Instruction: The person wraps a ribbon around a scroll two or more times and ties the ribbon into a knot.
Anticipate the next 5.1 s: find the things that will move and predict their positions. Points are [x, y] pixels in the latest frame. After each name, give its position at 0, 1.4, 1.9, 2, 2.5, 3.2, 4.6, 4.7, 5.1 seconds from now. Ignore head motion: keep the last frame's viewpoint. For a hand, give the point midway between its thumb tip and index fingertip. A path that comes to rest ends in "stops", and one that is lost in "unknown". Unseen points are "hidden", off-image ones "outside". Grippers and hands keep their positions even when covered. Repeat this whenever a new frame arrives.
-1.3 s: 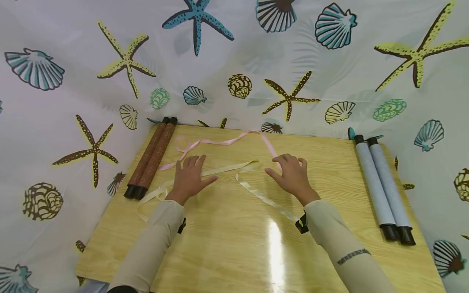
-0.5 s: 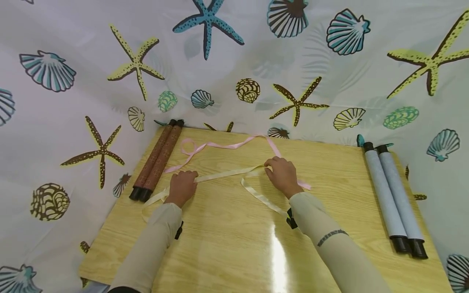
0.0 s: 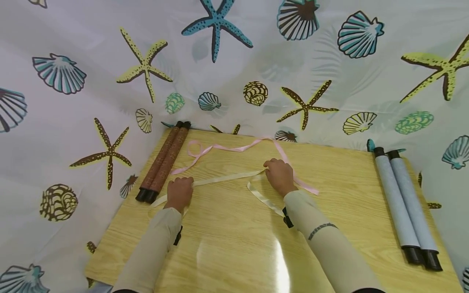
cream ribbon: [231, 177] [233, 184] [240, 189] [240, 189] [251, 193] [259, 200] [271, 209] [272, 209] [275, 212]
left hand: [196, 185] [195, 187] [200, 187] [202, 186] [208, 186] [211, 188] stops
right hand: [264, 168] [276, 180] [287, 188] [291, 191] [312, 201] [330, 214] [374, 237] [377, 239] [390, 245]

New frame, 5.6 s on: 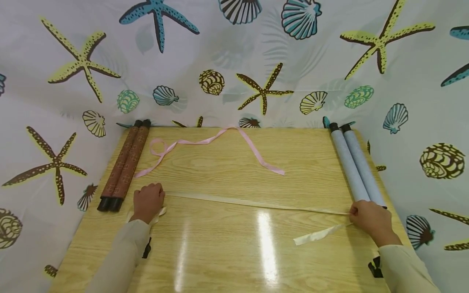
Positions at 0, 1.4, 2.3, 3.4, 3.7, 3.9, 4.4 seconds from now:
cream ribbon: [245, 202] [242, 204] [244, 204] [221, 198] [257, 205] [252, 205] [250, 204]
light blue scroll: [357, 168] [352, 167] [343, 172] [240, 203] [226, 208] [220, 209] [219, 210]
right hand: [347, 212] [348, 163] [336, 164] [240, 178] [227, 182] [222, 183] [220, 185]

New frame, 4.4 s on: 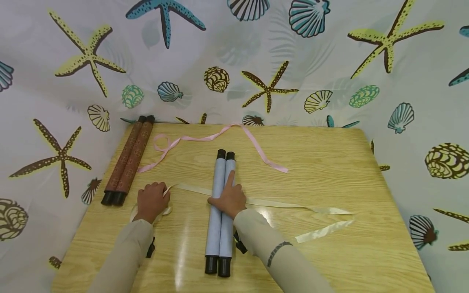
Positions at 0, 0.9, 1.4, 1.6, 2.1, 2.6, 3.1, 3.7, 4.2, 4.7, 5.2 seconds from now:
cream ribbon: [253, 202] [247, 200] [246, 196] [246, 195] [244, 193] [245, 190] [242, 183] [242, 181] [245, 191] stops
left hand: [172, 192] [172, 191] [169, 192] [169, 191] [160, 187] [172, 170] [183, 160] [188, 159] [203, 154] [200, 142] [206, 149]
right hand: [224, 182] [300, 206] [310, 197] [318, 194] [321, 179] [319, 145] [290, 109] [301, 94] [220, 126] [204, 153] [207, 149]

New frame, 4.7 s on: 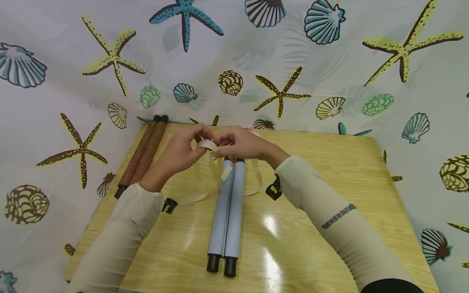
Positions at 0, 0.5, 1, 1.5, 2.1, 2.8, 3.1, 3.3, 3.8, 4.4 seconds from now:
cream ribbon: [251, 192] [251, 192] [251, 193] [253, 192] [252, 192] [253, 192] [253, 192] [252, 191] [247, 166] [238, 188]
left hand: [213, 142] [218, 149] [232, 164] [226, 149] [224, 151] [223, 154] [212, 152] [203, 149] [176, 150] [150, 153]
right hand: [216, 152] [220, 149] [224, 145] [225, 145] [225, 146] [230, 145] [237, 148] [245, 149] [283, 156] [333, 176]

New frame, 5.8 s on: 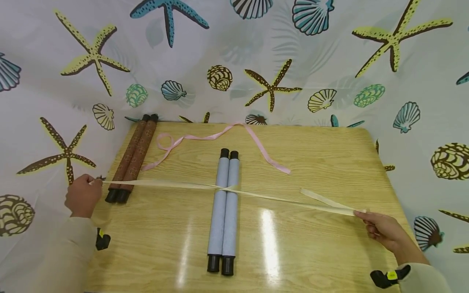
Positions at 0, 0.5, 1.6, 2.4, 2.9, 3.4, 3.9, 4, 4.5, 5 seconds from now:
left hand: [106, 184] [146, 182] [194, 189] [187, 167] [187, 163] [199, 164] [193, 169] [192, 169] stops
right hand: [353, 212] [341, 198] [294, 207] [294, 206] [294, 206] [309, 193] [298, 179] [289, 168] [223, 142] [206, 149]

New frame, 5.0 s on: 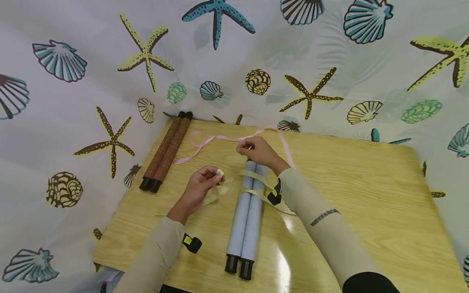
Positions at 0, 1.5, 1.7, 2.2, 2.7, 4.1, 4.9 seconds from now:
cream ribbon: [254, 192] [253, 184] [254, 183] [249, 182] [249, 187] stops
left hand: [223, 173] [241, 172] [239, 170] [192, 152] [132, 136] [252, 177] [241, 176]
right hand: [238, 151] [254, 165] [256, 166] [258, 166] [259, 165] [259, 165] [256, 177]

